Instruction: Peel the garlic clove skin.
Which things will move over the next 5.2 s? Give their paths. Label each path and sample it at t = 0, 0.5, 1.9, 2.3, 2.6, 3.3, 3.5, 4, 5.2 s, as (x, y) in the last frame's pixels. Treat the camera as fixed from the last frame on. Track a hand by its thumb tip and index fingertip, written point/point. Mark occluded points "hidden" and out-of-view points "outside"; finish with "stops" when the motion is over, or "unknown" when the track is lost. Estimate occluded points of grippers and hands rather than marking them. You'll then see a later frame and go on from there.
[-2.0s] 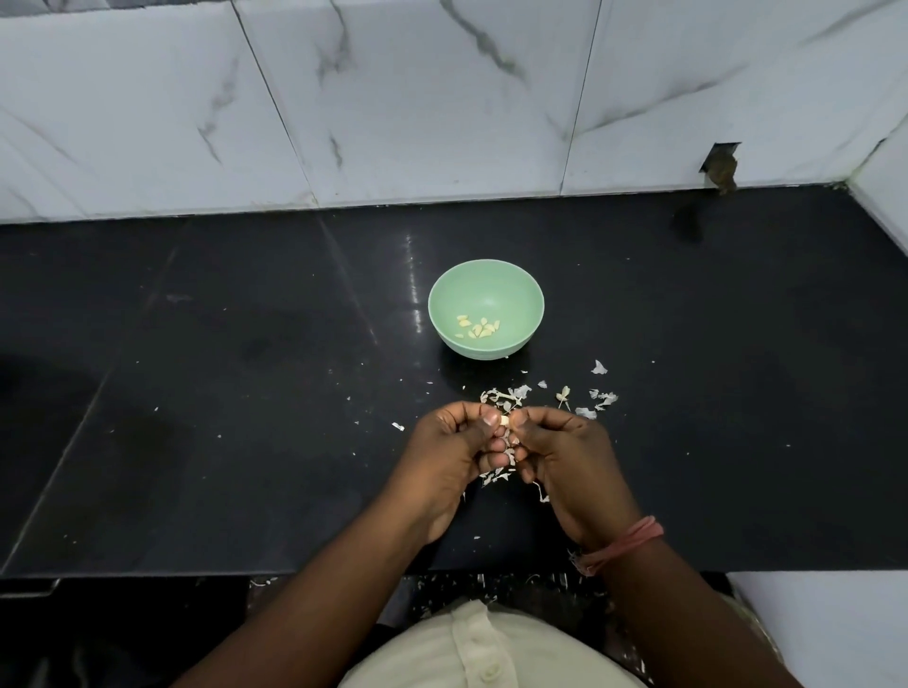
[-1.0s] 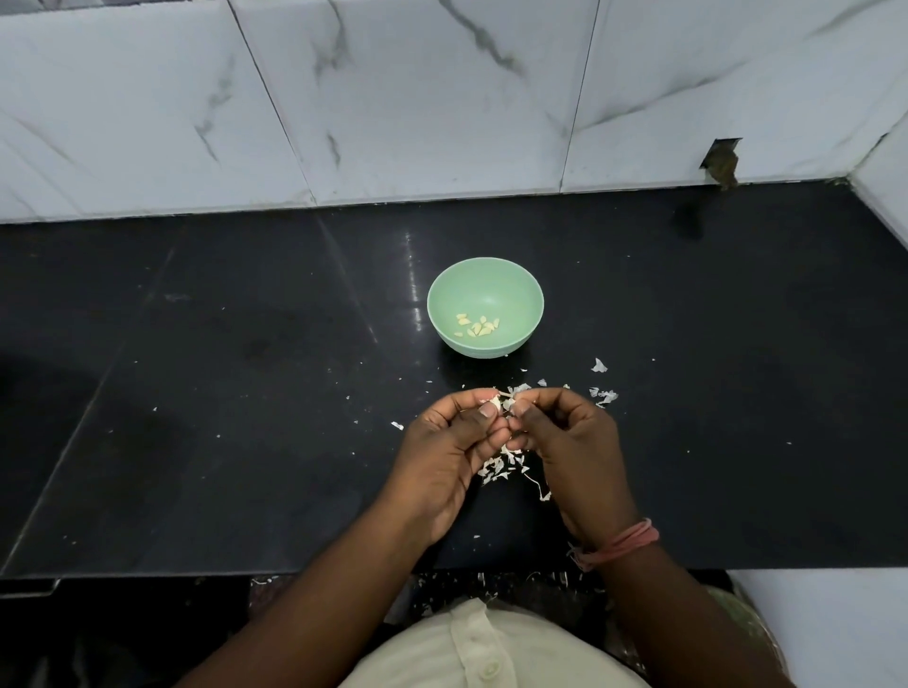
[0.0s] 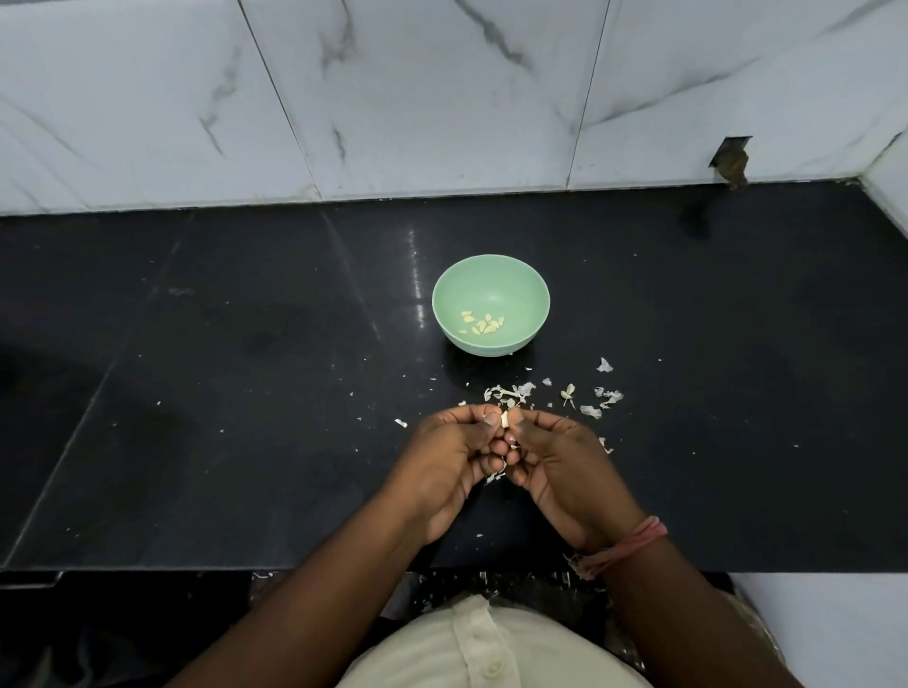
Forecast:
small pale garlic clove: (505, 418) (505, 411) (507, 405) (498, 399) (499, 400) (507, 411) (508, 410) (513, 404) (492, 400)
left hand: (498, 425)/(511, 422) (506, 421)/(503, 411) (481, 419)/(477, 411) (494, 408)/(498, 401) (493, 405)/(496, 403) (499, 409)/(506, 409) (498, 411)/(506, 409) (501, 411)/(510, 405) (491, 405)/(498, 392)
right hand: (504, 416)/(492, 422) (515, 407)/(505, 413) (512, 405)/(510, 410) (509, 404)/(502, 410) (513, 401)/(505, 400) (509, 413)/(514, 432) (511, 414)/(511, 427) (518, 404)/(514, 418) (533, 421)/(525, 400)

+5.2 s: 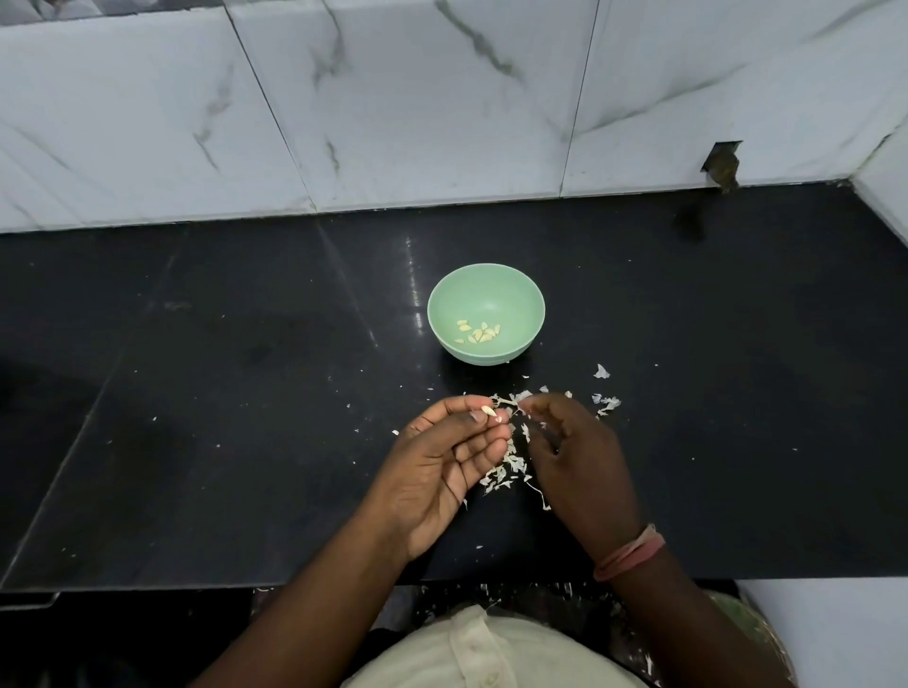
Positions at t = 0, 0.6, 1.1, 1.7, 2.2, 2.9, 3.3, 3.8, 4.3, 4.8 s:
left hand: (487, 416)/(494, 403) (486, 408)/(494, 398) (497, 412)/(505, 405) (493, 416)/(503, 409) (471, 409)/(488, 418) (472, 438)/(486, 396) (480, 422)/(503, 414) (450, 372)/(490, 395) (466, 384)/(493, 381) (514, 442)/(515, 438)
right hand: (530, 430)/(522, 409) (502, 414)/(503, 420) (507, 418)/(515, 432) (513, 406)/(508, 411) (505, 415)/(505, 413) (502, 424)/(482, 404) (511, 401)/(503, 425) (523, 430)/(507, 383) (538, 432)/(515, 391) (517, 447)/(529, 356)

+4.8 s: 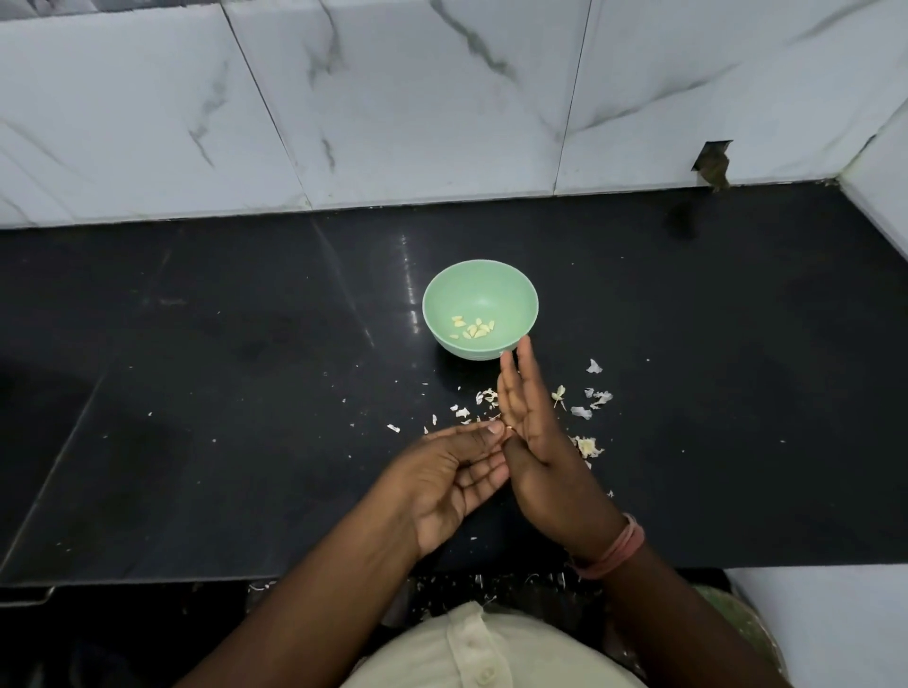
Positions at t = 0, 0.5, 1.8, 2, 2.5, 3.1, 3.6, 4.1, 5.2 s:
left hand: (507, 434)/(508, 429) (490, 418)/(484, 395) (490, 419)/(500, 411) (493, 419)/(503, 410) (482, 416)/(496, 411) (488, 411)/(497, 411) (496, 412)/(506, 409) (491, 410)/(500, 407) (494, 406)/(497, 391)
right hand: (510, 439)/(522, 349) (545, 399)/(544, 388) (506, 425)/(508, 429) (508, 425)/(510, 428) (527, 416)/(520, 427) (505, 420)/(507, 422) (510, 426)/(517, 433) (540, 415)/(525, 418) (539, 420)/(530, 432)

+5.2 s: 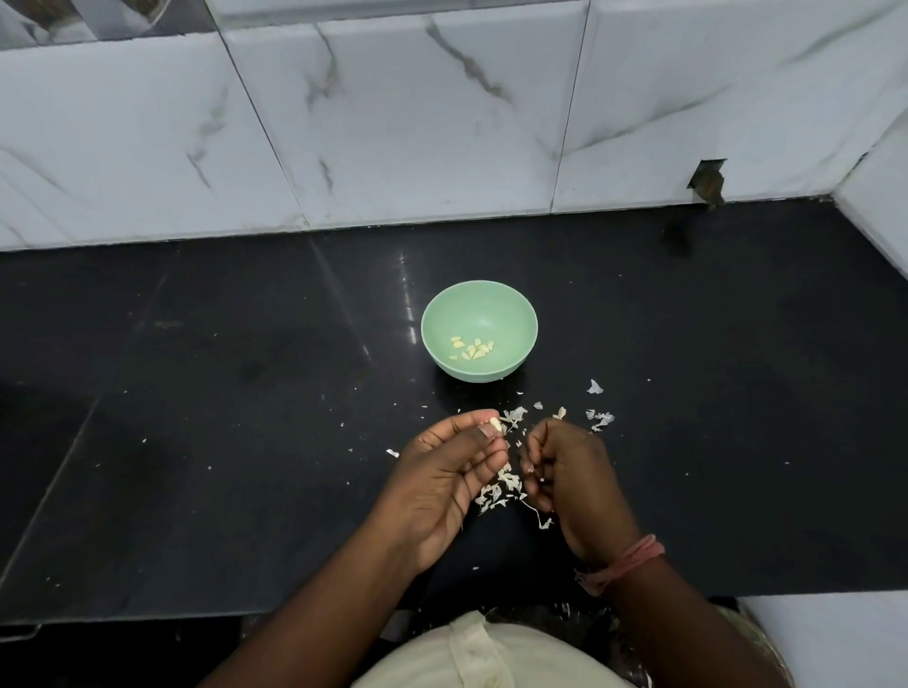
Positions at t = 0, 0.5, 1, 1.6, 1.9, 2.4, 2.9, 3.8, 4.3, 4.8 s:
small pale garlic clove: (495, 424) (472, 362) hidden hidden hidden hidden hidden hidden hidden hidden
small white garlic clove: hidden hidden hidden hidden hidden hidden (515, 460) (500, 472) (494, 462) (497, 457)
garlic piece with thin stem: (560, 413) (560, 413) (560, 413) (560, 413) (553, 399) (540, 392) stops
left hand: (495, 434)/(498, 418) (477, 375)/(479, 368) (469, 377)/(469, 373) (492, 433)/(499, 423) (502, 436)/(513, 424) (502, 443)/(513, 433) (509, 457)/(517, 457) (471, 475)/(477, 467) (488, 468)/(499, 456) (494, 463)/(493, 455)
right hand: (541, 446)/(532, 461) (525, 416)/(516, 436) (512, 417)/(501, 434) (591, 433)/(579, 421) (571, 419)/(558, 408) (554, 419)/(554, 431) (522, 466)/(513, 458) (509, 476)/(508, 487) (509, 463)/(501, 468) (519, 455)/(510, 448)

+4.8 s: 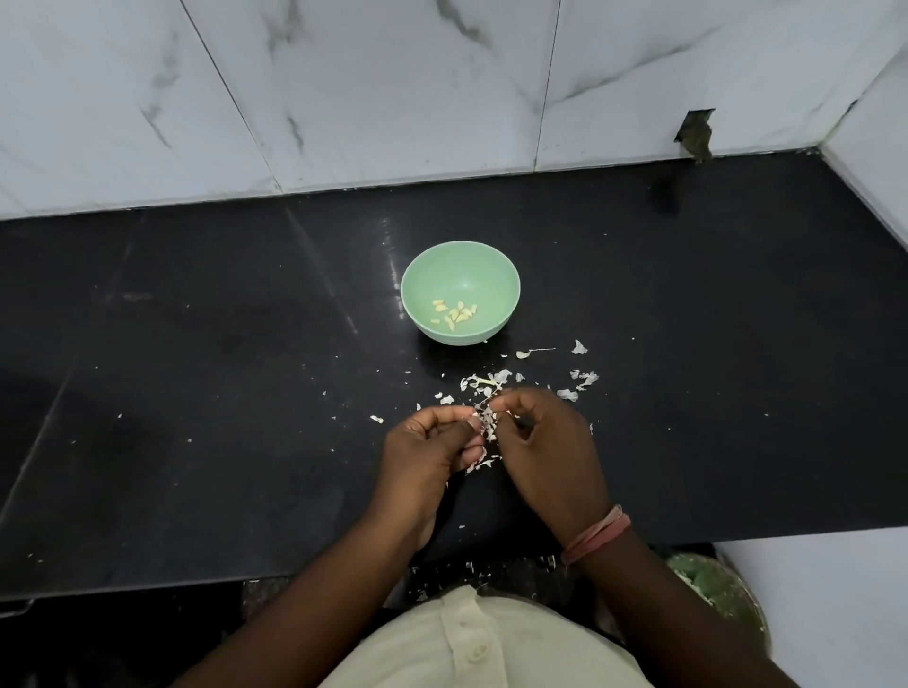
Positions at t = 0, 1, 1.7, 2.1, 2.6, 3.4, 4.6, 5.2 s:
small white garlic clove: (481, 418) (491, 415) (479, 393) (476, 383) (482, 396) (482, 397) (483, 414) (477, 402)
left hand: (478, 424)/(477, 416) (488, 420)/(491, 411) (474, 405)/(479, 388) (468, 388)/(474, 382) (471, 399)/(480, 388) (478, 403)/(481, 396) (475, 422)/(485, 424) (473, 409)/(481, 407)
right hand: (503, 416)/(494, 408) (498, 420)/(496, 434) (481, 396)/(477, 408) (474, 391)/(479, 400) (517, 407)/(504, 404) (492, 404)/(490, 404) (491, 416)/(486, 427) (494, 405)/(481, 402)

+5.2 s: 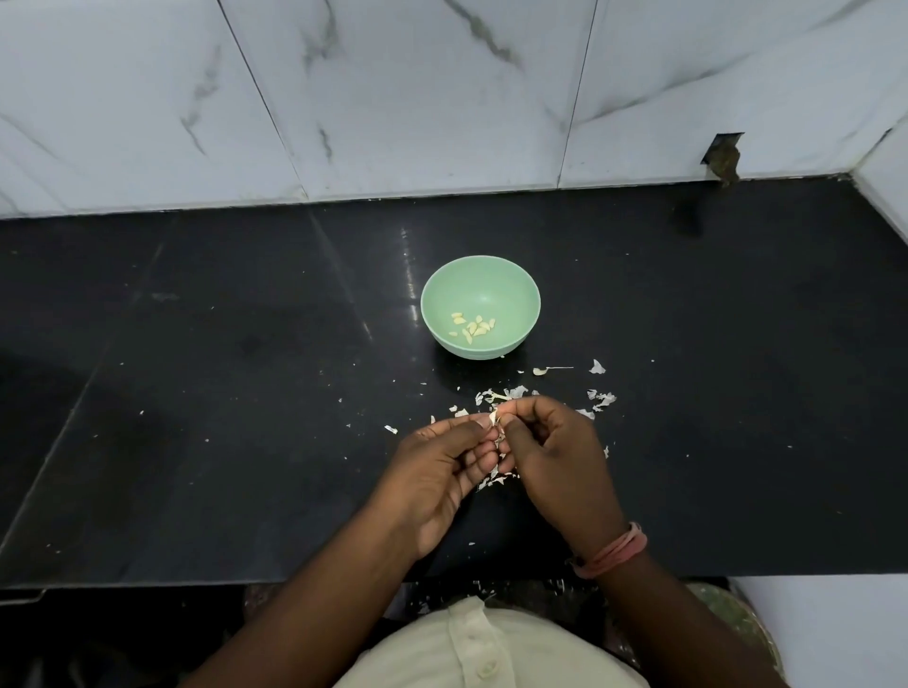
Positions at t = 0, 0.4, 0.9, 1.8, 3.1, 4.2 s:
left hand: (488, 425)/(497, 423) (496, 426)/(497, 418) (492, 423)/(498, 420) (491, 411)/(501, 403) (500, 431)/(502, 416) (497, 425)/(496, 410)
right hand: (510, 422)/(497, 419) (501, 424)/(503, 429) (503, 424)/(500, 432) (512, 420)/(505, 425) (501, 430)/(502, 439) (503, 423)/(503, 428)

